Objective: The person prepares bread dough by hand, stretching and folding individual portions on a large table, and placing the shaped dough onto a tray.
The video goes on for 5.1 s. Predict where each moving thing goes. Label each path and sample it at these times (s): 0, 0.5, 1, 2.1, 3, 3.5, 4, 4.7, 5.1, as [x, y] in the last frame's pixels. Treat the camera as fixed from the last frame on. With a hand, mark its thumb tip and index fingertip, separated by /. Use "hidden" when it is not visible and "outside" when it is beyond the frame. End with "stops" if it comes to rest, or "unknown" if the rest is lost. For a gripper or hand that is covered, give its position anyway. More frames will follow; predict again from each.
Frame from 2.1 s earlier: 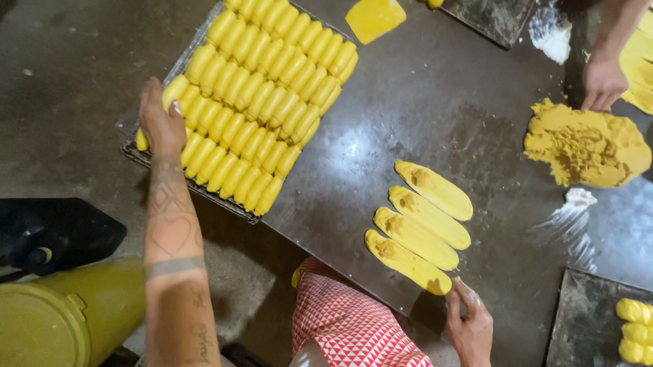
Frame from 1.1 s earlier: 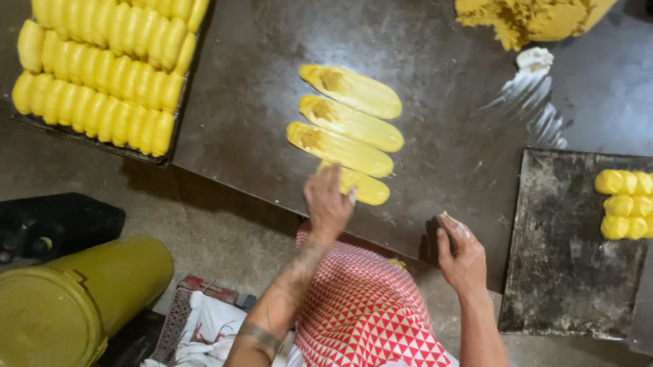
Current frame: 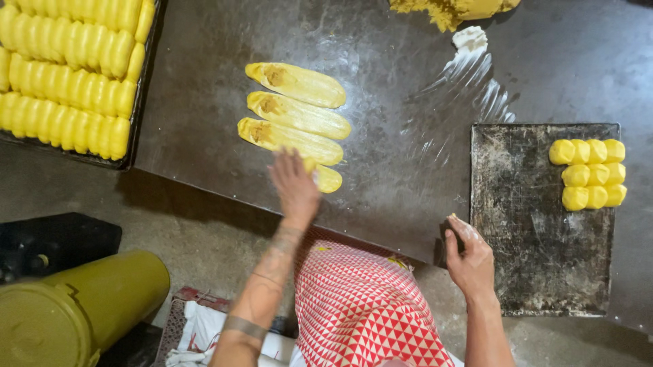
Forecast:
filled yellow dough piece: [323, 177] [333, 175] [343, 180] [40, 69] [6, 63] stops
filled yellow dough piece: [291, 141] [291, 141] [291, 141] [291, 141] [291, 141] [294, 145] [325, 155] [350, 168] outside
left hand: [318, 170]/[290, 148] [338, 169]/[312, 148] [357, 195]/[338, 168] [66, 84]/[17, 71] [279, 127]/[246, 103] [271, 130]/[236, 113] [333, 153]/[297, 127] [351, 176]/[343, 149] [2, 113]/outside
right hand: [449, 231]/[451, 217] [446, 228]/[449, 215] [437, 224]/[439, 212] [305, 138]/[310, 125] [355, 179]/[358, 165] [430, 214]/[433, 201] [444, 218]/[446, 204] [422, 205]/[424, 193] [351, 166]/[352, 153]

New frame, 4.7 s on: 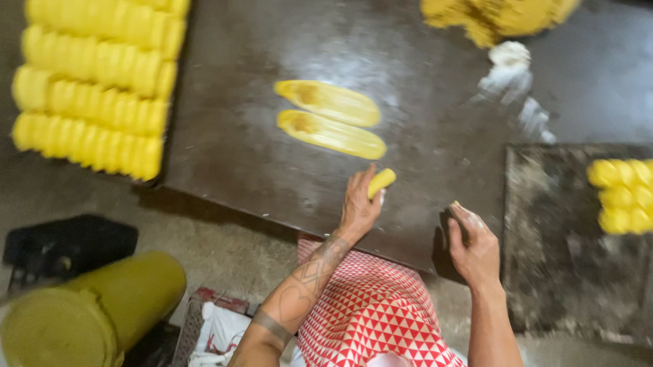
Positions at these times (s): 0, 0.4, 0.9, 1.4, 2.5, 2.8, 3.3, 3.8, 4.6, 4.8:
filled yellow dough piece: [381, 182] outside [54, 79] [35, 70] stops
filled yellow dough piece: [332, 135] [332, 135] [332, 135] [332, 135] [332, 135] [334, 129] [373, 130] [387, 152] [81, 88] [85, 79]
left hand: [378, 188]/[371, 161] [60, 155]/[12, 127] [105, 100]/[53, 93] [198, 107]/[185, 85] [420, 176]/[400, 135] [326, 112]/[287, 92] [405, 167]/[381, 132] [383, 157]/[377, 131] [108, 108]/[51, 96] [111, 95]/[64, 80]
right hand: [453, 221]/[455, 208] [384, 183]/[385, 169] [341, 157]/[344, 143] [362, 184]/[366, 171] [454, 212]/[456, 199] [464, 218]/[467, 205] [470, 220]/[474, 207] [453, 210]/[456, 198] [351, 160]/[354, 147] [348, 161]/[352, 149]

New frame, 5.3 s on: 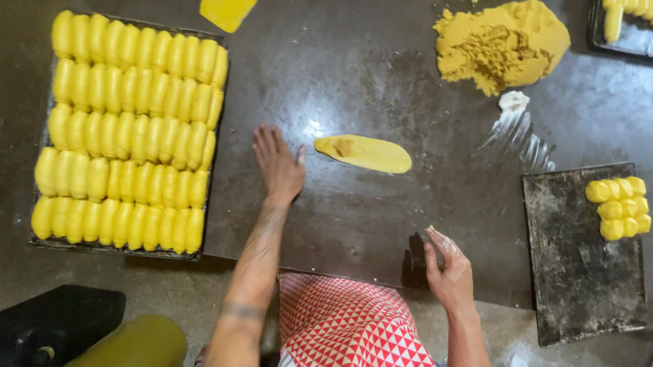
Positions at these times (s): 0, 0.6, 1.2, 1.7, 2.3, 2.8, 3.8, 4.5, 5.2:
filled yellow dough piece: [363, 153] [374, 157] [366, 151] [381, 157] [410, 154] [418, 197] [120, 180] hidden hidden
left hand: [303, 148]/[271, 127] [341, 137]/[311, 116] [339, 134]/[308, 115] [367, 142]/[340, 125] [412, 165]/[399, 142] [408, 191]/[404, 180] [144, 207]/[109, 195] [162, 181]/[145, 166] [553, 229]/[574, 216]
right hand: [429, 245]/[430, 232] [506, 258]/[506, 245] [537, 269]/[538, 257] [535, 272]/[535, 260] [534, 276]/[536, 265] [511, 271]/[511, 258] [402, 233]/[402, 220] [465, 260]/[481, 246] [490, 262]/[520, 252]

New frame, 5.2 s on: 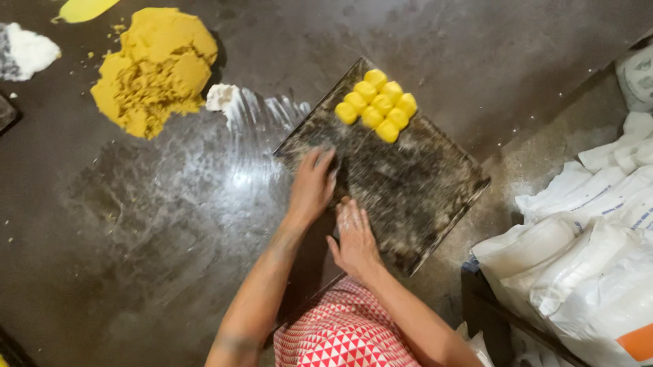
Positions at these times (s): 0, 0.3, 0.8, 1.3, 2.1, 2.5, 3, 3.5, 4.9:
plain yellow dough portion: [346, 112] [355, 114] [172, 261] [177, 267] [169, 270] [163, 264] [153, 266] [155, 275] [149, 273]
left hand: [330, 176]/[329, 154] [357, 129]/[358, 118] [173, 262]/[167, 256] [183, 261]/[169, 261] [179, 273]/[153, 268] [168, 259]/[168, 252] [134, 278]/[133, 267] [121, 299]/[119, 291] [300, 216]/[306, 196]
right hand: [330, 236]/[343, 205] [355, 232]/[344, 205] [280, 190]/[273, 157] [221, 139]/[218, 115] [221, 208]/[232, 171] [166, 294]/[150, 254] [148, 312]/[146, 262] [155, 319]/[150, 274] [315, 223]/[332, 193]

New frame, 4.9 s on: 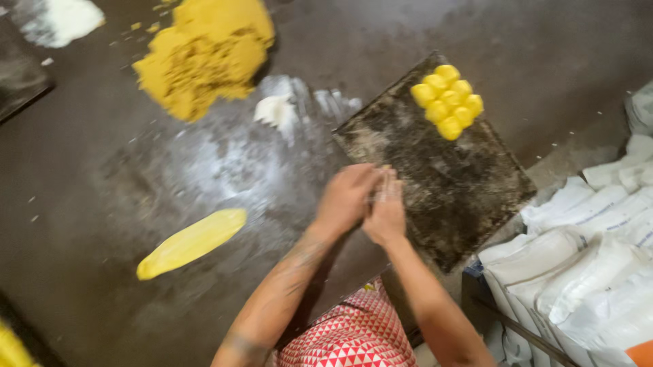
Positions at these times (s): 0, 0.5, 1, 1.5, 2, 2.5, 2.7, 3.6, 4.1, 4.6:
plain yellow dough portion: [450, 127] [446, 126] [267, 250] [247, 277] [230, 253] [221, 254] [205, 264] [200, 263] [185, 289] [185, 289]
plain yellow dough portion: [437, 111] [437, 111] [437, 111] [437, 111] [437, 111] [437, 111] [437, 111] [437, 111] [430, 95] [326, 140]
left hand: [366, 189]/[376, 171] [448, 141]/[454, 134] [265, 259]/[261, 247] [243, 281]/[237, 275] [225, 259]/[220, 251] [193, 282]/[189, 275] [170, 293]/[169, 286] [143, 303]/[139, 295] [156, 335]/[153, 329] [256, 266]/[241, 255]
right hand: [363, 199]/[383, 172] [363, 202]/[375, 173] [317, 189]/[326, 150] [268, 189]/[280, 145] [235, 288]/[226, 238] [211, 297]/[214, 244] [201, 309]/[198, 256] [279, 231]/[281, 200] [426, 110]/[423, 95] [356, 139]/[346, 118]

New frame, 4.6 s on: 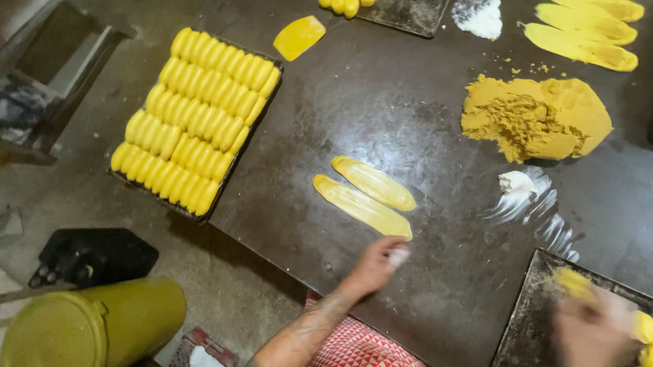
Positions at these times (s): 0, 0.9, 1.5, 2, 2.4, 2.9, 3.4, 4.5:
plain yellow dough portion: [573, 284] [307, 289] [351, 244] [374, 224] [378, 233] [403, 252] [421, 252] [349, 217]
left hand: [405, 256]/[407, 240] [307, 292]/[306, 277] [350, 243]/[352, 236] [376, 226]/[381, 220] [381, 235]/[389, 221] [394, 252]/[399, 243] [434, 254]/[443, 247] [312, 191]/[308, 177]
right hand: [586, 312]/[608, 297] [465, 211]/[512, 202] [399, 268]/[425, 247] [354, 247]/[387, 218] [359, 257]/[395, 226] [386, 273]/[423, 243] [368, 262]/[387, 231] [476, 325]/[495, 319]

